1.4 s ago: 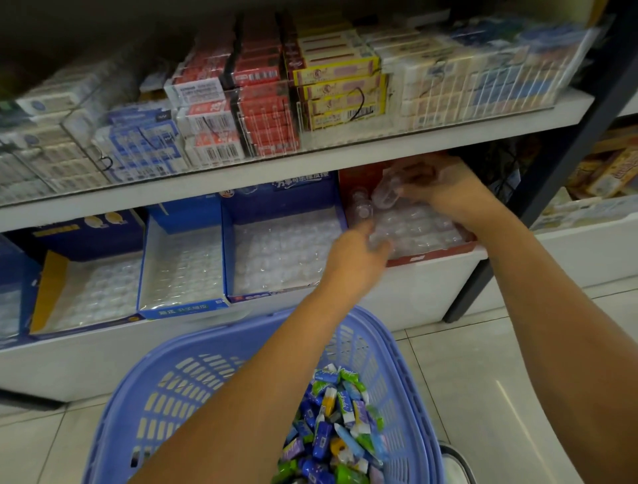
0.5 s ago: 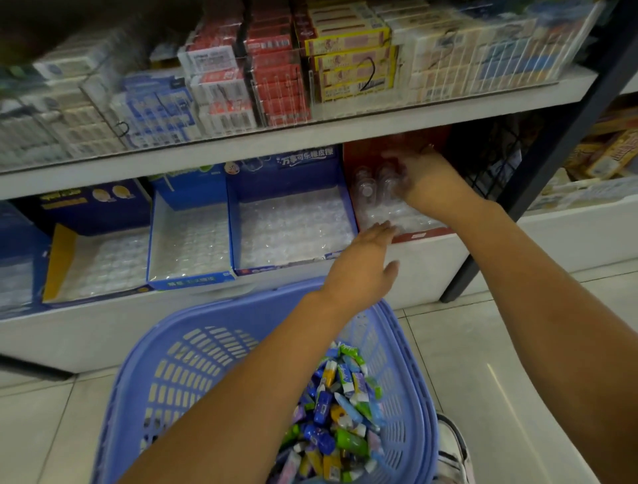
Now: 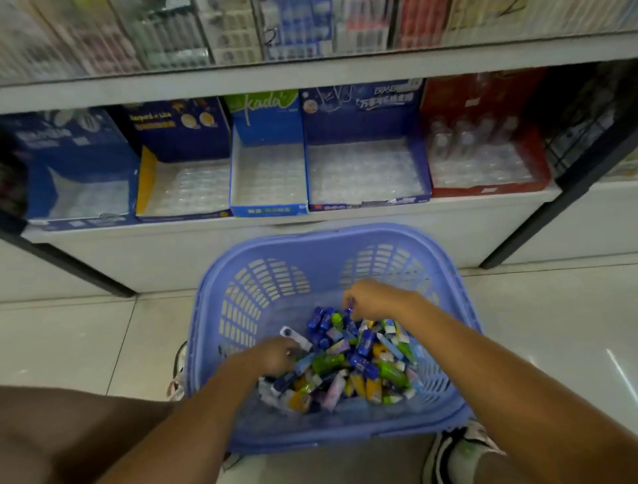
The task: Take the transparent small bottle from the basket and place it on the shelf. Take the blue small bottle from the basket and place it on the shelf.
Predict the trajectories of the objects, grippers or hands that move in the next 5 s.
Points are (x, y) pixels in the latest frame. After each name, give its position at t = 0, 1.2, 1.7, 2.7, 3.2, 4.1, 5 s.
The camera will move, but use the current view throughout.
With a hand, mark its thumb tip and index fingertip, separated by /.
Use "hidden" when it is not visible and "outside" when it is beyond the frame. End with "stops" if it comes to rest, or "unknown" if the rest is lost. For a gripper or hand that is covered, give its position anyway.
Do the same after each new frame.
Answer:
blue small bottle: (351, 325) (372, 295) (376, 214) (418, 137) (406, 126) (402, 125) (397, 129)
blue small bottle: (364, 366) (352, 343) (342, 241) (367, 184) (371, 173) (365, 171) (384, 126)
left hand: (294, 363)/(299, 356) (350, 329)/(346, 330) (346, 221)/(364, 225) (388, 148)/(386, 167) (373, 179)/(378, 174) (367, 142)/(381, 149) (381, 194)/(373, 171)
right hand: (355, 313)/(352, 309) (362, 287)/(358, 295) (378, 208)/(376, 198) (420, 135)/(420, 119) (409, 123)/(407, 115) (400, 123)/(399, 119) (378, 122)/(385, 121)

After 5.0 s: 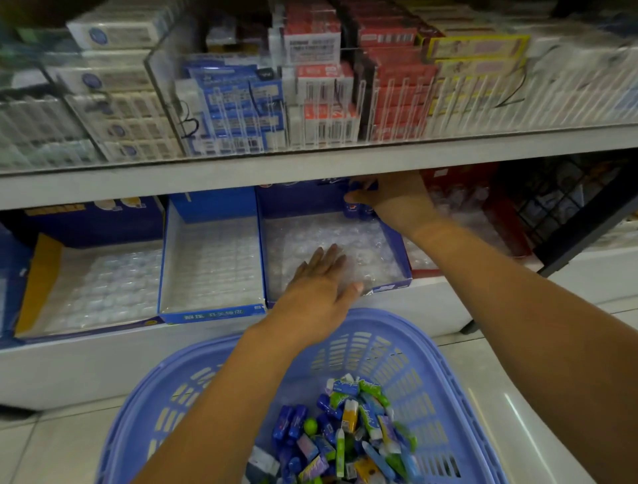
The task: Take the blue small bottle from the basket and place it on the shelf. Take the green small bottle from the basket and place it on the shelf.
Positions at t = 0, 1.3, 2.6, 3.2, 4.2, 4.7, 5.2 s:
green small bottle: outside outside (323, 358) (312, 295) (276, 213) stops
green small bottle: outside outside (270, 397) (266, 290) (290, 295) (278, 290) (291, 285)
left hand: (356, 281)/(344, 249) (308, 473)/(305, 480) (302, 359)/(317, 370) (306, 303)/(299, 290) (298, 289)/(291, 297) (251, 262)/(290, 276) (308, 291)/(298, 265)
right hand: (346, 197)/(353, 195) (355, 445)/(361, 440) (335, 364)/(326, 337) (307, 309)/(295, 284) (267, 214)/(284, 201) (278, 217)/(284, 230) (293, 272)/(300, 269)

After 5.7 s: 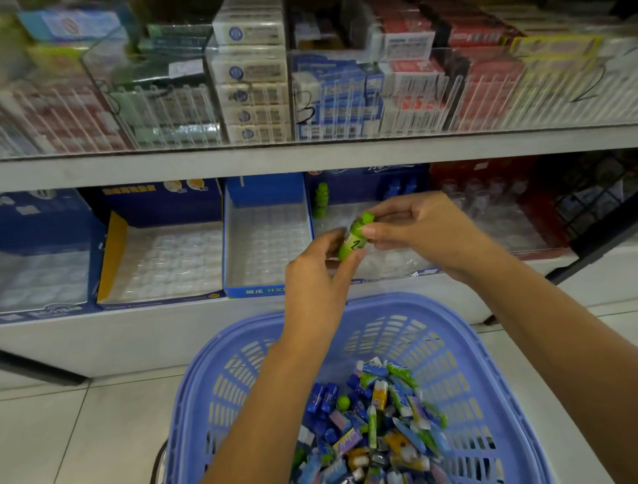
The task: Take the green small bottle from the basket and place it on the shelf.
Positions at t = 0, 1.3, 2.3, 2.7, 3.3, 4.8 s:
green small bottle: (356, 237) (338, 199) stops
green small bottle: (343, 402) (343, 402) (340, 404) (353, 392) (362, 380) (356, 197)
green small bottle: (299, 456) hidden hidden (287, 469) hidden (341, 268)
left hand: (363, 246)/(348, 224) (377, 298)/(362, 251) (304, 451)/(308, 434) (279, 451)/(278, 451) (293, 443)/(294, 435) (350, 260)/(352, 283)
right hand: (361, 229)/(360, 218) (340, 193)/(342, 193) (345, 411)/(333, 405) (348, 388)/(354, 390) (369, 385)/(357, 369) (363, 190)/(359, 186)

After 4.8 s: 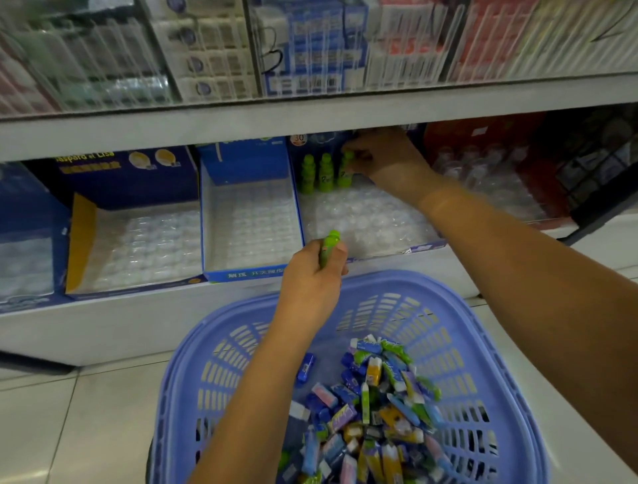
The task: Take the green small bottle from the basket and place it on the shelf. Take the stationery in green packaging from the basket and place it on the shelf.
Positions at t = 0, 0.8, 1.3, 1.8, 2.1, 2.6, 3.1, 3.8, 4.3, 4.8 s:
green small bottle: (329, 247) (339, 240) (340, 188) (313, 181) (308, 186) (310, 191) stops
left hand: (339, 238)/(342, 262) (331, 235)/(334, 217) (353, 254)/(321, 207) (355, 285)/(336, 230) (354, 286)/(335, 231) (362, 290)/(361, 269) (345, 437)/(347, 408) (339, 265)/(355, 260) (355, 362)/(357, 357) (337, 369)/(339, 367)
right hand: (352, 162)/(349, 157) (335, 229)/(332, 225) (348, 187)/(351, 166) (317, 181)/(305, 158) (308, 186)/(296, 165) (322, 189)/(321, 157) (355, 351)/(357, 352) (388, 354)/(383, 332) (378, 362)/(385, 360) (378, 372)/(390, 369)

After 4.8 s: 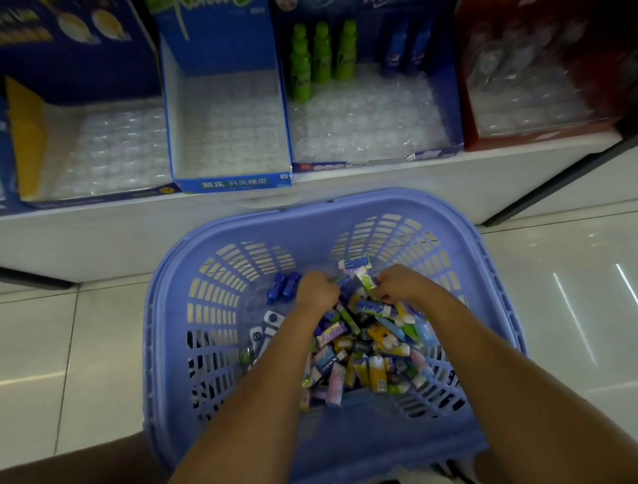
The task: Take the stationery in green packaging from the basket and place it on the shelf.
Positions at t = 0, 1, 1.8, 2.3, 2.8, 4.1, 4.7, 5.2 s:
green and blue Kada eraser: (367, 282) (217, 107) (180, 45) (189, 59) (180, 49) stops
green and blue Kada eraser: hidden (146, 159) (225, 168) (226, 168) (210, 162) (195, 56) (188, 66) (189, 68)
left hand: (330, 290)/(332, 288) (131, 153)/(162, 190) (214, 163)/(211, 160) (213, 165)/(212, 162) (208, 163)/(201, 133) (253, 195)/(234, 141) (247, 188)/(238, 154) (331, 335)/(334, 318)
right hand: (371, 294)/(383, 291) (226, 101)/(223, 72) (186, 29)/(178, 14) (189, 48)/(187, 32) (180, 117)/(167, 97) (189, 42)/(185, 24) (188, 44)/(189, 44) (373, 301)/(381, 298)

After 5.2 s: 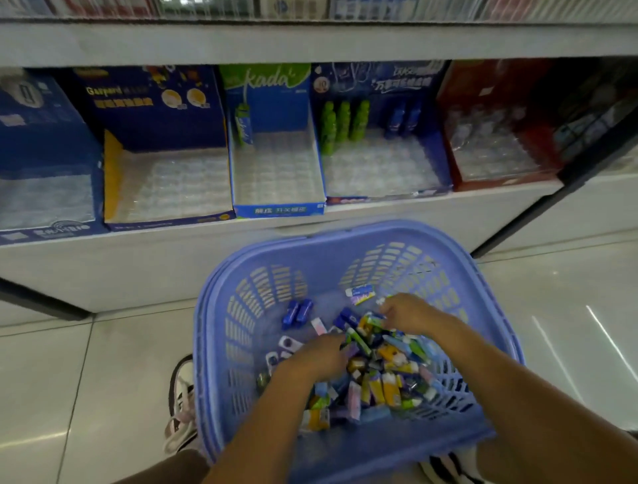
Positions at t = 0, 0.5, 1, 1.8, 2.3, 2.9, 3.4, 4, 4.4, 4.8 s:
green and blue Kada eraser: (360, 291) (360, 291) (357, 294) (315, 159) (244, 128) (242, 131) stops
green and blue Kada eraser: hidden (334, 307) (318, 305) (279, 223) (224, 212) (234, 207) (251, 157) (247, 140) (247, 147) (247, 147)
left hand: (348, 352)/(348, 339) (339, 303)/(340, 322) (313, 292)/(325, 298) (274, 202)/(297, 217) (219, 200)/(243, 196) (225, 202)/(239, 191) (249, 192)/(238, 165) (287, 218)/(274, 181) (279, 202)/(281, 187) (326, 332)/(325, 334)
right hand: (383, 320)/(389, 319) (338, 322)/(341, 314) (362, 286)/(367, 295) (326, 155)/(324, 135) (252, 121)/(252, 113) (238, 121)/(245, 108) (255, 150)/(260, 135) (251, 132)/(256, 124) (260, 139)/(258, 129) (378, 311)/(389, 318)

